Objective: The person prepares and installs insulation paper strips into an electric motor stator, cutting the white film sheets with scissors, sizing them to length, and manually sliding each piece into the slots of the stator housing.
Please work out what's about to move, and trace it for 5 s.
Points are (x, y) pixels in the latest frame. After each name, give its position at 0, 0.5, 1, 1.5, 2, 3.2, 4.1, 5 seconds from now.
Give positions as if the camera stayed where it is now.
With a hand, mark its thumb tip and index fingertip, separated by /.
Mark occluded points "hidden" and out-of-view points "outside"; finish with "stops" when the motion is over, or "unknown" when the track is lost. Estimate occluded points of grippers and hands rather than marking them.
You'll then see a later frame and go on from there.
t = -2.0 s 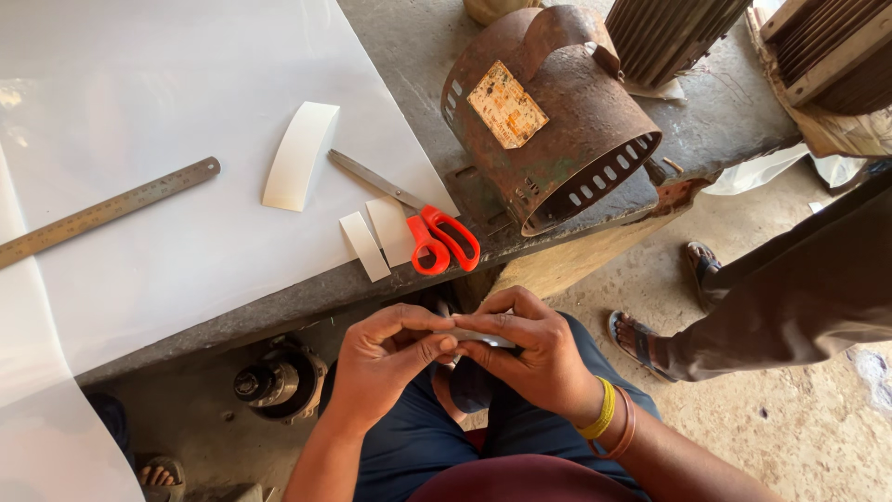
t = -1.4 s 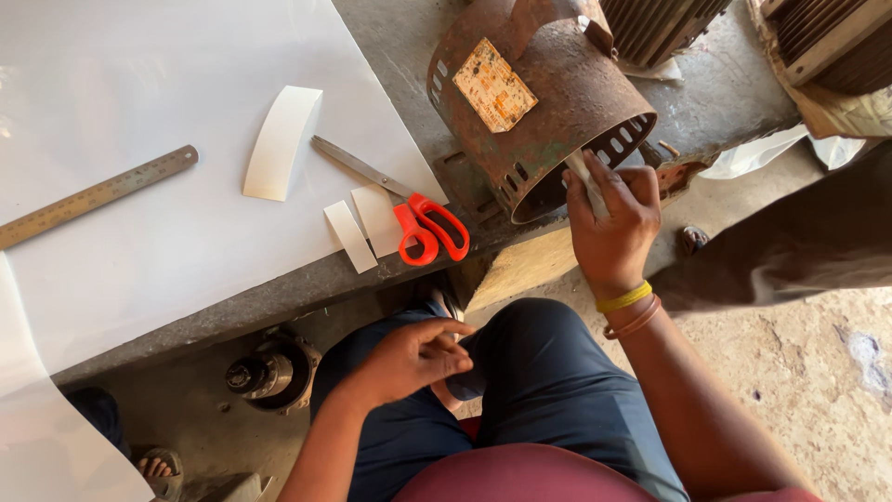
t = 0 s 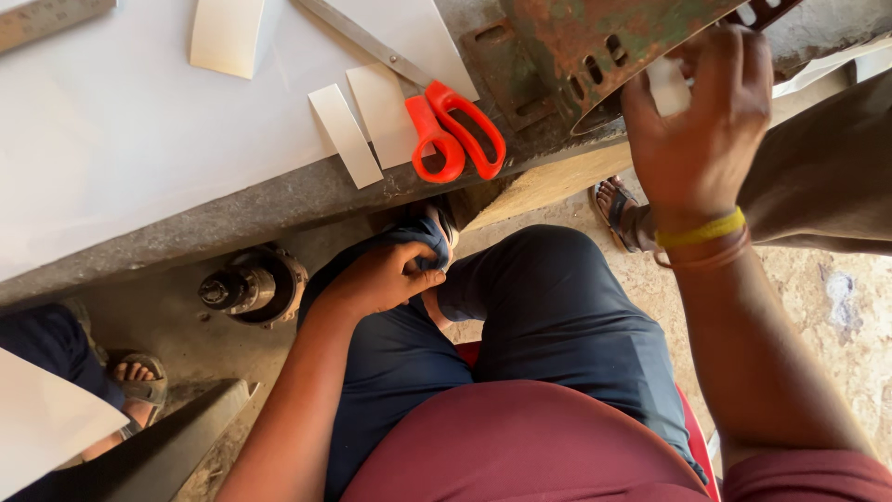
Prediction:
narrow creased white film strip: (668, 86) hidden hidden hidden hidden hidden hidden (597, 33)
left hand: (444, 281)/(433, 259) (442, 275)/(431, 257) (442, 271)/(431, 253) (440, 268)/(428, 251) (441, 265)/(428, 249) (440, 264)/(428, 249) (433, 261)/(421, 249) (424, 256)/(422, 245)
right hand: (641, 73)/(676, 49) (644, 70)/(646, 58) (656, 79)/(652, 65) (666, 76)/(663, 59) (670, 64)/(672, 49) (661, 66)/(663, 61) (556, 2)/outside (585, 209)/(575, 209)

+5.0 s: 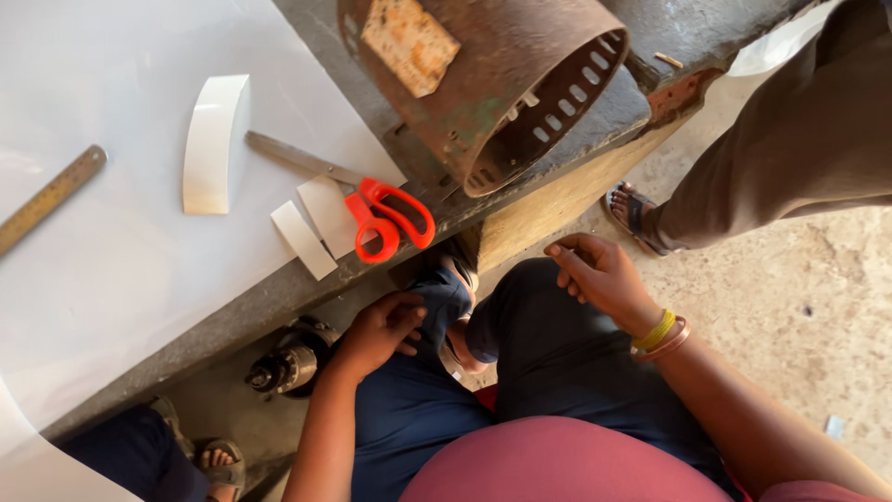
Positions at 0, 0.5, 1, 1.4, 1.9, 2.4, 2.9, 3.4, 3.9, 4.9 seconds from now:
red-handled scissors: (360, 188) (360, 188) (360, 188) (360, 188) (360, 188) (360, 188) (360, 188) (360, 188) (350, 192) (430, 278)
narrow creased white film strip: (528, 98) (517, 105) (521, 106) (523, 106) (536, 110) (517, 236) (459, 322) (447, 307) (427, 293) (414, 274)
left hand: (423, 314)/(423, 303) (423, 309)/(422, 301) (424, 309)/(423, 302) (424, 310)/(424, 304) (423, 312)/(424, 305) (443, 343)/(445, 321) (428, 349)/(445, 334) (402, 338)/(421, 317) (385, 320)/(399, 311) (365, 316)/(378, 305)
right hand: (555, 250)/(550, 250) (536, 111)/(553, 106) (537, 99)/(548, 109) (542, 102)/(549, 103) (539, 118)/(547, 108) (558, 276)/(565, 278) (477, 360)/(467, 374) (442, 355)/(439, 360) (367, 273)/(344, 249) (475, 331)/(444, 321)

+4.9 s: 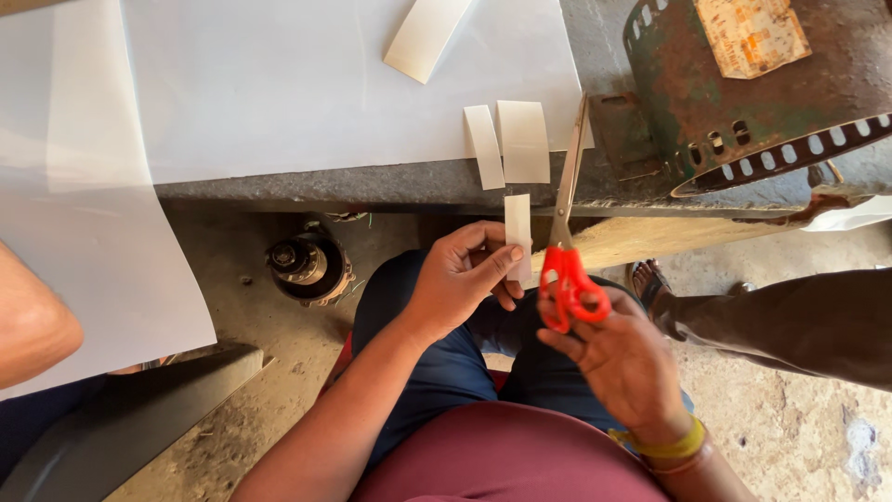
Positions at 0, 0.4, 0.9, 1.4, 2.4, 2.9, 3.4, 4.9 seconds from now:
red-handled scissors: (562, 248) (531, 294) (532, 302) (530, 303) (533, 303) (532, 299) (528, 300) (535, 305)
narrow creased white film strip: (519, 238) (516, 228) (504, 212) (500, 213) (500, 219) (499, 220) (496, 228) (525, 257)
left hand: (514, 252)/(521, 248) (512, 253)/(520, 250) (504, 247)/(512, 242) (500, 242)/(508, 238) (503, 245)/(510, 240) (501, 247)/(510, 240) (493, 242)/(498, 237) (521, 267)/(523, 266)
right hand: (612, 313)/(581, 291) (541, 336)/(517, 313) (545, 353)/(523, 318) (541, 355)/(526, 315) (537, 354)/(527, 316) (535, 350)/(528, 318) stops

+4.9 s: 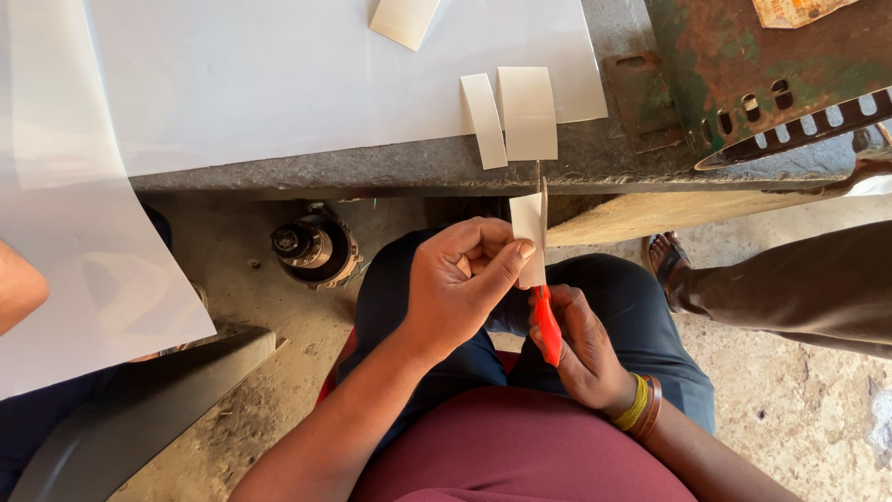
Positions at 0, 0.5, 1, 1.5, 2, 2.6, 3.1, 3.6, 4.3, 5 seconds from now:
red-handled scissors: (541, 289) (544, 291) (550, 274) (611, 138) stops
narrow creased white film strip: (528, 240) (535, 248) (537, 253) (522, 230) (552, 268) (557, 282) (561, 293) (564, 297) (786, 163) (773, 135)
left hand: (525, 252)/(527, 250) (531, 261)/(533, 258) (531, 263)/(533, 260) (516, 239)/(521, 238) (527, 275)/(539, 276) (519, 273)/(518, 272) (522, 293)/(525, 267) (524, 292)/(528, 273) (524, 307)/(521, 274) (513, 316)/(506, 280)
right hand: (538, 333)/(532, 298) (539, 330)/(535, 295) (542, 318)/(543, 283) (628, 240)/(653, 181) (554, 295)/(575, 269) (569, 297)/(581, 276) (559, 313)/(564, 282) (555, 316)/(564, 272) (764, 154)/(807, 130) (762, 122)/(791, 101)

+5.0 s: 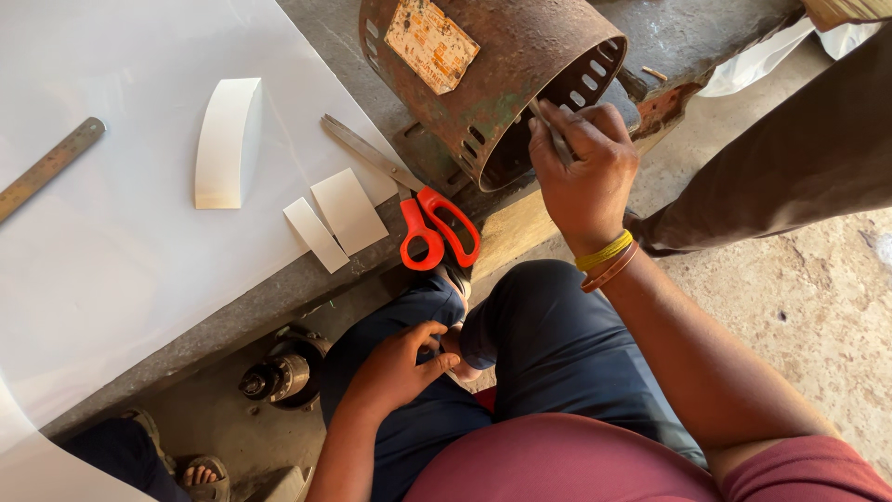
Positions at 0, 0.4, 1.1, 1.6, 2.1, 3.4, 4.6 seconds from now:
narrow creased white film strip: (551, 130) (557, 130) (560, 133) (552, 128) (555, 128) (555, 103) (543, 106)
left hand: (456, 360)/(443, 327) (456, 358)/(442, 327) (456, 355)/(444, 326) (457, 352)/(444, 326) (456, 349)/(442, 324) (454, 337)/(442, 325) (456, 339)/(440, 324)
right hand: (537, 124)/(546, 99) (539, 120)/(544, 99) (540, 128)/(559, 120) (539, 114)/(537, 107) (553, 126)/(553, 121) (560, 111)/(574, 96) (533, 165)/(545, 146)

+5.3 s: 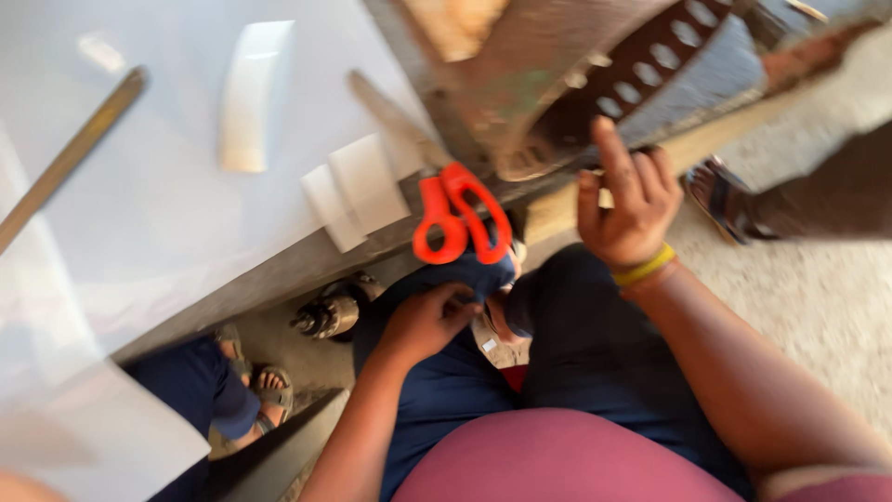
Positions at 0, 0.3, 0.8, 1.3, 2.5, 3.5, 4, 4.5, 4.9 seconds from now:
red-handled scissors: (440, 170) (440, 170) (440, 170) (440, 170) (440, 170) (510, 238) (501, 299) (483, 326) (482, 331)
wide white film piece: (368, 184) (368, 184) (368, 184) (369, 196) (503, 338) (414, 262) (405, 268) (361, 266) (356, 264)
narrow white film strip: (333, 208) (333, 208) (333, 208) (304, 201) (317, 200) stops
left hand: (478, 310)/(468, 296) (475, 305)/(467, 290) (404, 273)/(368, 247) (406, 265)/(365, 225) (513, 351)/(512, 351) (435, 294)/(408, 281) (417, 295)/(393, 277) (384, 300)/(363, 286) (381, 300)/(362, 285)
right hand: (590, 167)/(606, 121) (562, 193)/(613, 136) (566, 197)/(616, 149) (562, 201)/(612, 152) (515, 324)/(518, 307) (586, 302)/(557, 292) (515, 347)/(497, 323) (500, 379)/(486, 346) (495, 384)/(485, 346)

